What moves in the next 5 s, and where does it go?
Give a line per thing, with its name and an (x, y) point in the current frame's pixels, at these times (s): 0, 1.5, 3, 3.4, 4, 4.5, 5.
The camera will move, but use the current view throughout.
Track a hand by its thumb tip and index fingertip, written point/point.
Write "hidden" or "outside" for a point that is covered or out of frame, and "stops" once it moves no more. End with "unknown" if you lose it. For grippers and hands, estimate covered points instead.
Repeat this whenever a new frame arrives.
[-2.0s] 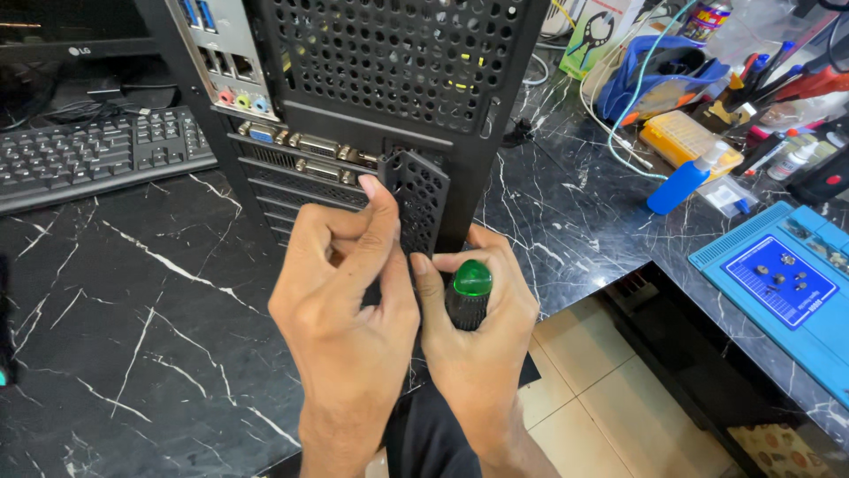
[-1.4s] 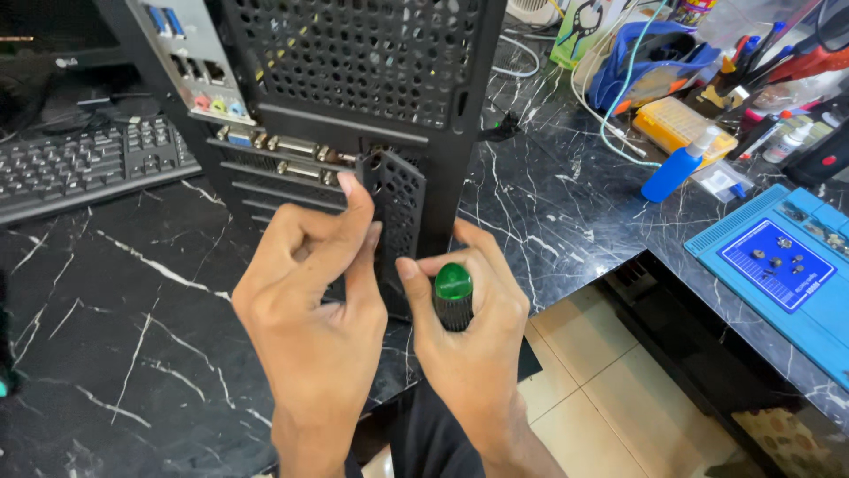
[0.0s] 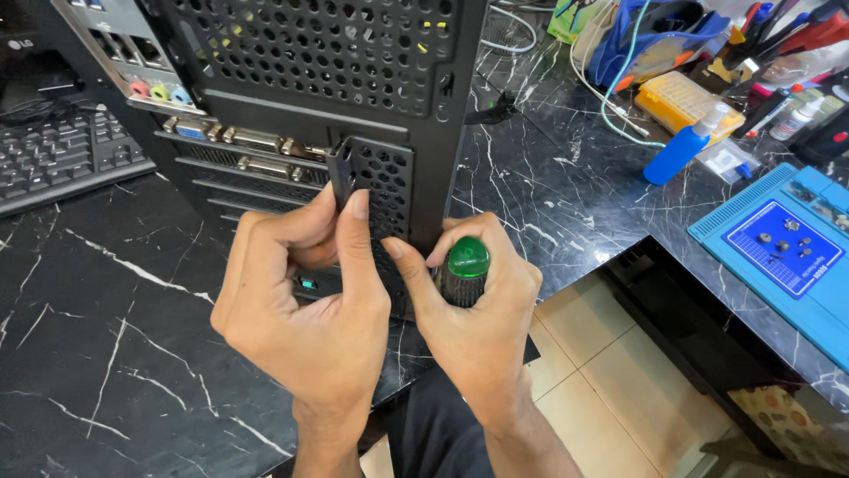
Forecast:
green and black screwdriver: (466, 271) (458, 258) (463, 275) (465, 266) (459, 265) (455, 271) (476, 376)
black perforated slot cover bracket: (375, 202) (391, 198) (396, 204) (399, 201) (399, 198) (389, 201) (397, 207)
left hand: (352, 197)/(341, 221) (356, 238)/(343, 264) (350, 240)/(349, 248) (364, 239)/(345, 259) (356, 241)/(349, 274) (359, 258)/(340, 254) (298, 364)/(265, 338)
right hand: (397, 247)/(440, 270) (385, 254)/(422, 237) (402, 265)/(420, 244) (405, 254)/(435, 270) (401, 247)/(460, 286) (397, 256)/(416, 256) (510, 316)/(500, 342)

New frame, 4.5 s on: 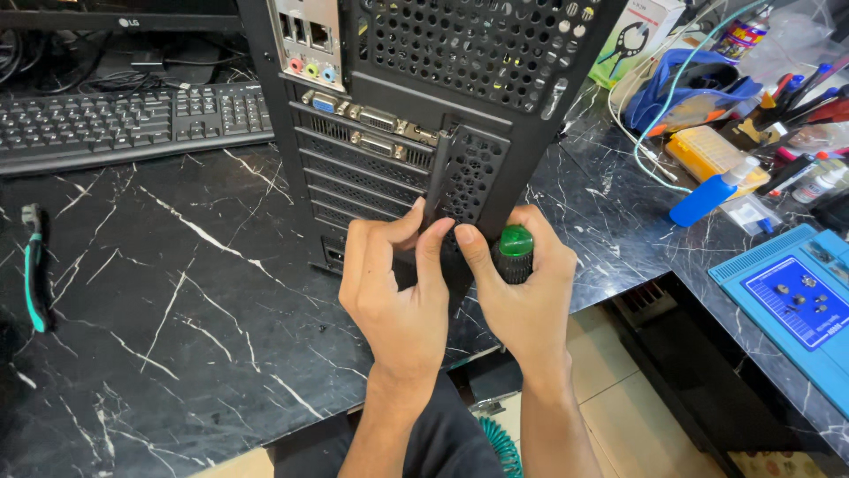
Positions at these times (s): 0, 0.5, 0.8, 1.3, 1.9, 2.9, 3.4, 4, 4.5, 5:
green and black screwdriver: (515, 254) (529, 343) (510, 333) (483, 326) (516, 312) (507, 318) (510, 320) (520, 327) (537, 317) (572, 325)
small screw: hidden hidden hidden (335, 307) (360, 279) (348, 284) hidden hidden hidden (396, 292)
left hand: (442, 225)/(426, 220) (348, 328)/(321, 299) (323, 338)/(326, 324) (322, 316)/(323, 312) (358, 291)/(366, 282) (345, 293)/(356, 290) (366, 301)/(373, 296) (350, 314)/(356, 314) (374, 306)/(379, 302) (407, 304)/(416, 287)
right hand: (468, 233)/(480, 237) (566, 293)/(555, 314) (518, 344)/(571, 315) (510, 351)/(548, 315) (556, 340)/(578, 311) (540, 344)/(556, 317) (540, 345)/(558, 318) (557, 351)/(571, 310) (565, 340)/(585, 311) (606, 356)/(622, 327)

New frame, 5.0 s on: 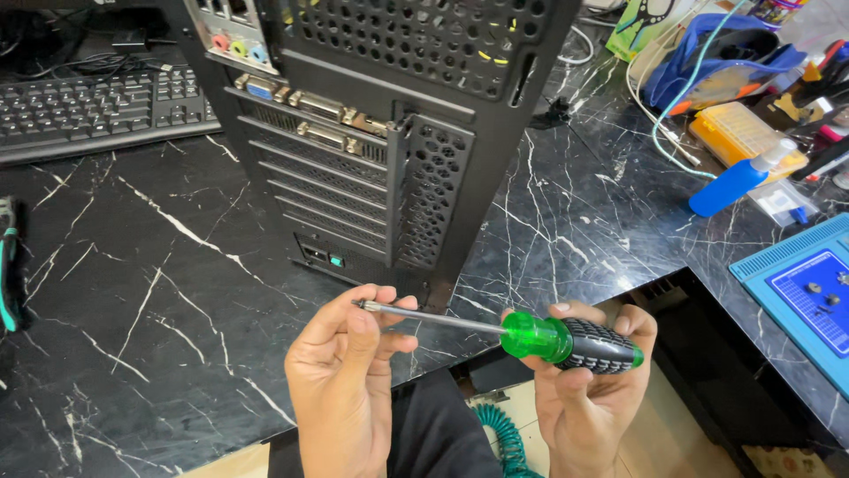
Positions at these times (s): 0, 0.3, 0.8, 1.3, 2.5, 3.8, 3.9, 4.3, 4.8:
green and black screwdriver: (554, 341) (564, 338) (676, 278) (675, 264) (711, 235) (716, 213) (725, 228) (734, 221) (722, 220)
small screw: (358, 303) (365, 292) (409, 146) (395, 137) (399, 134) (407, 138) (407, 135) (407, 133) (414, 132)
left hand: (365, 320)/(381, 297) (362, 320)/(375, 283) (430, 184)/(377, 162) (409, 170)/(376, 155) (406, 164)/(381, 143) (401, 168)/(389, 148) stops
right hand: (588, 383)/(613, 343) (598, 381)/(623, 341) (704, 328)/(794, 289) (697, 295)/(815, 280) (791, 264)/(793, 224) (729, 285)/outside (765, 240)/(844, 222) (811, 284)/(809, 193) outside/(809, 197)

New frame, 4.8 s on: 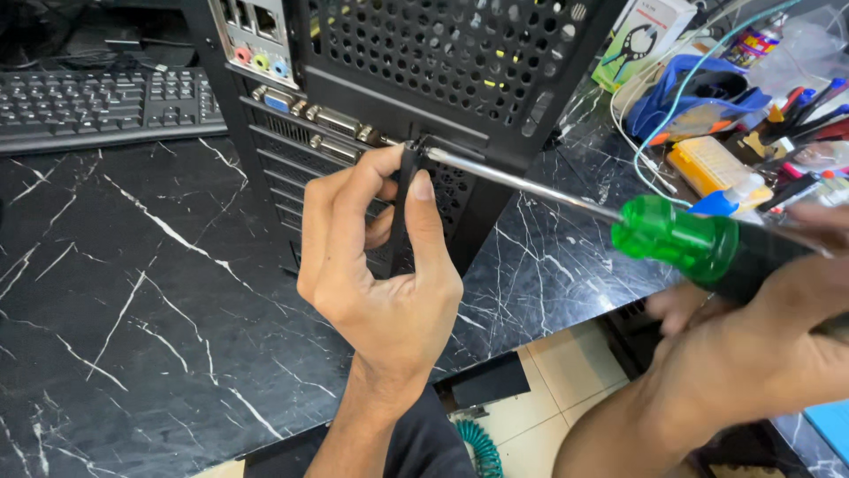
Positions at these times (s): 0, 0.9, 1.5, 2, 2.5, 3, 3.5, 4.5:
green and black screwdriver: (710, 248) (714, 241) (704, 270) (731, 240) (718, 264) (704, 270) (693, 255) (714, 267)
left hand: (414, 185)/(404, 163) (416, 185)/(410, 165) (418, 178)/(419, 180) (476, 197)/(423, 194) (469, 194)/(423, 191) (467, 198)/(424, 185) (465, 197)/(425, 189) (468, 202)/(408, 163)
right hand: outside/(785, 232) (725, 294)/outside (798, 294)/(783, 273) (736, 286)/outside (729, 318)/outside (803, 271)/(820, 249) outside/(752, 254) (706, 305)/(781, 276)

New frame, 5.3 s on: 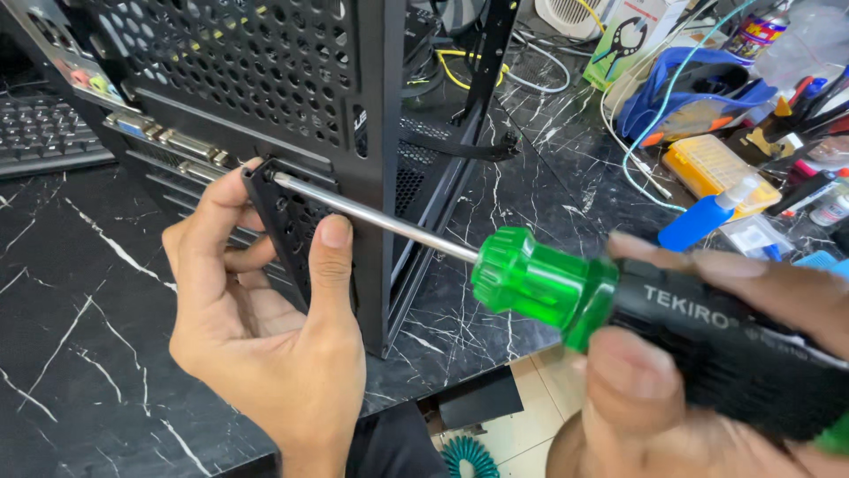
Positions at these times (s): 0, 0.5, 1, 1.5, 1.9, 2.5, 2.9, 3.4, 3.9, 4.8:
green and black screwdriver: (606, 304) (595, 297) (593, 319) (585, 321) (588, 324) (599, 303) (587, 295) (590, 283) (620, 283) (606, 296)
black perforated slot cover bracket: (300, 239) (295, 258) (284, 266) (275, 272) (273, 268) (280, 267) (270, 263) (270, 271) (266, 269) (274, 260)
small screw: (286, 183) (268, 182) (275, 188) (271, 189) (264, 185) (281, 188) (277, 179) (292, 182) (323, 180) (289, 182)
left hand: (333, 219)/(246, 183) (326, 231)/(248, 186) (320, 240)/(245, 191) (310, 242)/(240, 192) (310, 242)/(238, 192) (315, 239)/(249, 215) (308, 238)/(251, 213) (310, 238)/(249, 213) (315, 235)/(201, 200) (313, 229)/(267, 231)

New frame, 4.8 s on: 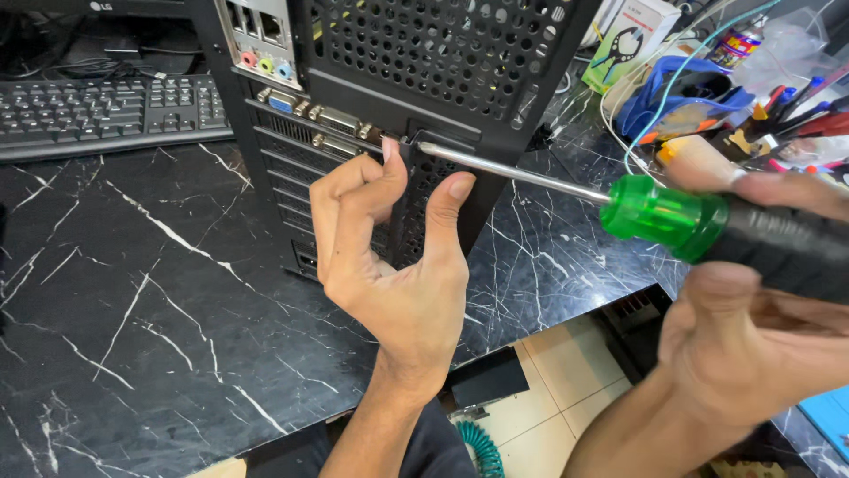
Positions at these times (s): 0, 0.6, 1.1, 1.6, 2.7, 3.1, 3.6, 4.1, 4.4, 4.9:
green and black screwdriver: (698, 226) (696, 220) (679, 231) (685, 217) (692, 226) (678, 230) (684, 232) (697, 221) (693, 211) (697, 225)
left hand: (457, 181)/(418, 182) (458, 181)/(421, 186) (458, 184)/(421, 183) (455, 185)/(408, 178) (463, 182)/(397, 147) (460, 184)/(417, 170) (460, 185)/(408, 147) (458, 185)/(396, 156) (452, 202)/(394, 174) (417, 231)/(393, 212)
right hand: (712, 255)/(799, 210) (757, 214)/(795, 224) (730, 239)/(797, 225) (700, 267)/(827, 154) outside/(762, 204) (788, 232)/(814, 210) (709, 291)/(821, 223) (705, 264)/outside (731, 235)/(800, 180) (782, 259)/(813, 205)

